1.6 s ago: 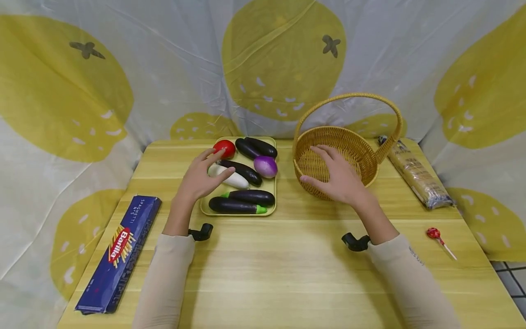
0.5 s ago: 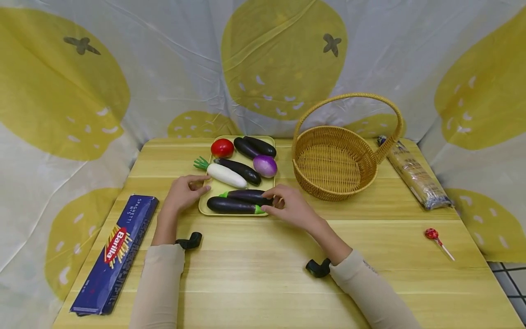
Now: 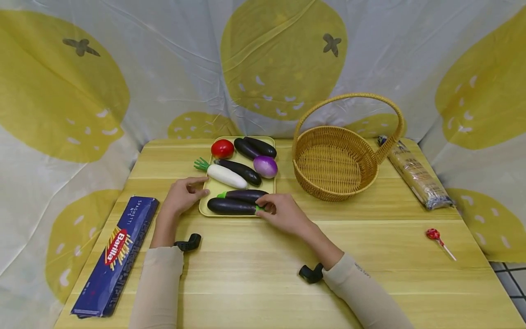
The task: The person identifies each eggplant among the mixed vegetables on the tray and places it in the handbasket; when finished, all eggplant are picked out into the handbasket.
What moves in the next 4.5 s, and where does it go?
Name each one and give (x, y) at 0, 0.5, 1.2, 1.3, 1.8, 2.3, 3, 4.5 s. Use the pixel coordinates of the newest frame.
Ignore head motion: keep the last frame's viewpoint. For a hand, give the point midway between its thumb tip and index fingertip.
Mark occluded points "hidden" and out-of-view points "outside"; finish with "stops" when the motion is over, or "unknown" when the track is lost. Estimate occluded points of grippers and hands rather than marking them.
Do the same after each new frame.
dark eggplant with green stem: (234, 207) (234, 207) (235, 207) (235, 205) (245, 201) (267, 185) (318, 161) (326, 152)
right hand: (250, 210) (246, 211) (246, 209) (247, 208) (258, 203) (282, 190) (330, 166) (334, 153)

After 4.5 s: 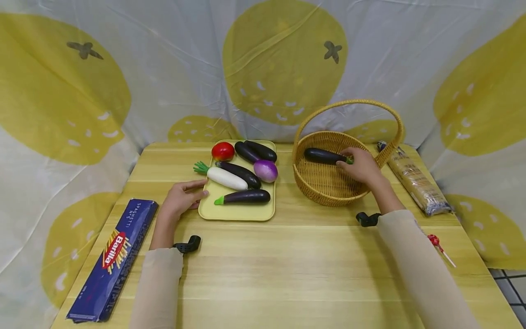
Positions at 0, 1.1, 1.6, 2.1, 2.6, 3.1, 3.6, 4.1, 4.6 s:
purple eggplant with green stem: (245, 196) (245, 196) (245, 196) (245, 196) (245, 196) (245, 197) (247, 196) (262, 187) (292, 174)
right hand: (334, 158) (294, 180) (269, 193) (262, 196) (255, 195) (253, 196) (256, 197) (271, 190) (302, 179)

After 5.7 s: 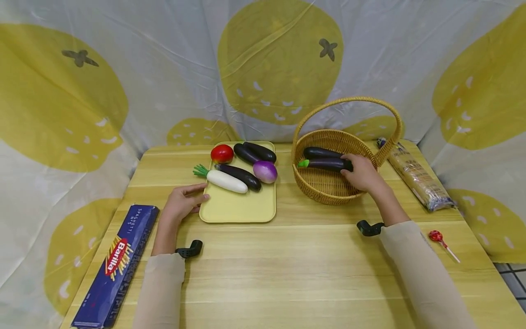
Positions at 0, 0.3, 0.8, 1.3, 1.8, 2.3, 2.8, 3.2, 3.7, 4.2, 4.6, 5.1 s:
right hand: (336, 164) (334, 163) (335, 161) (329, 159) (305, 166) (274, 179) (259, 185) (254, 185) (247, 184) (245, 181) (246, 181) (253, 179)

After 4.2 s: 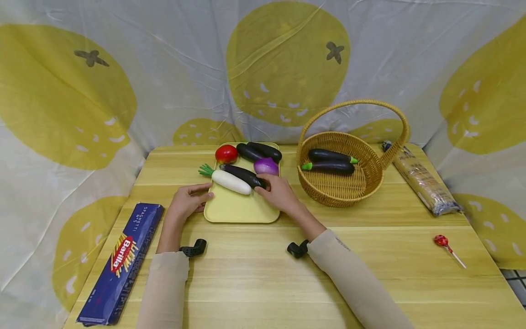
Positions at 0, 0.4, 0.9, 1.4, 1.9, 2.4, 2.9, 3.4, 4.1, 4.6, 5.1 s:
long dark eggplant: (245, 175) (245, 175) (249, 176) (252, 175) (271, 170) (311, 164) (335, 166) (337, 168) (336, 174) stops
purple onion: (265, 166) (265, 165) (267, 165) (265, 181) stops
right hand: (250, 181) (250, 181) (257, 180) (264, 179) (287, 174) (328, 168) (351, 169) (352, 171) (346, 176) (343, 173) (331, 165)

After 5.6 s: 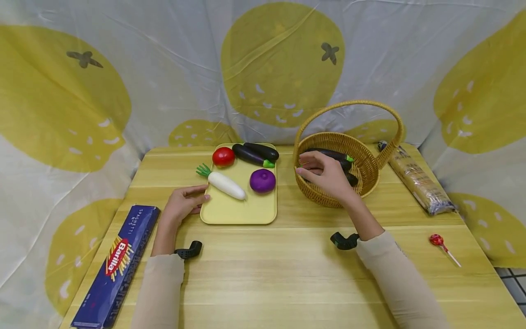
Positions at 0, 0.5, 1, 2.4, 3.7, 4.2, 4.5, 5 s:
dark eggplant with green stem: (251, 155) (251, 155) (251, 155) (248, 157) (250, 158) (275, 164) (298, 168) (324, 170)
right hand: (293, 164) (264, 161) (255, 160) (255, 162) (262, 166) (289, 173) (311, 174) (336, 175)

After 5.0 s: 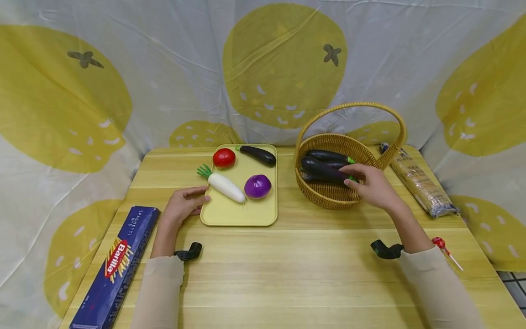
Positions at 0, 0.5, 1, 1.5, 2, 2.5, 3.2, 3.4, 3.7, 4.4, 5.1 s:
dark eggplant with green stem: (326, 172) (331, 186) (330, 189) stops
right hand: (338, 177) (343, 187) (338, 186) (324, 179) (290, 175) (265, 164) (257, 155) (256, 156) (256, 155) (254, 158) (259, 156)

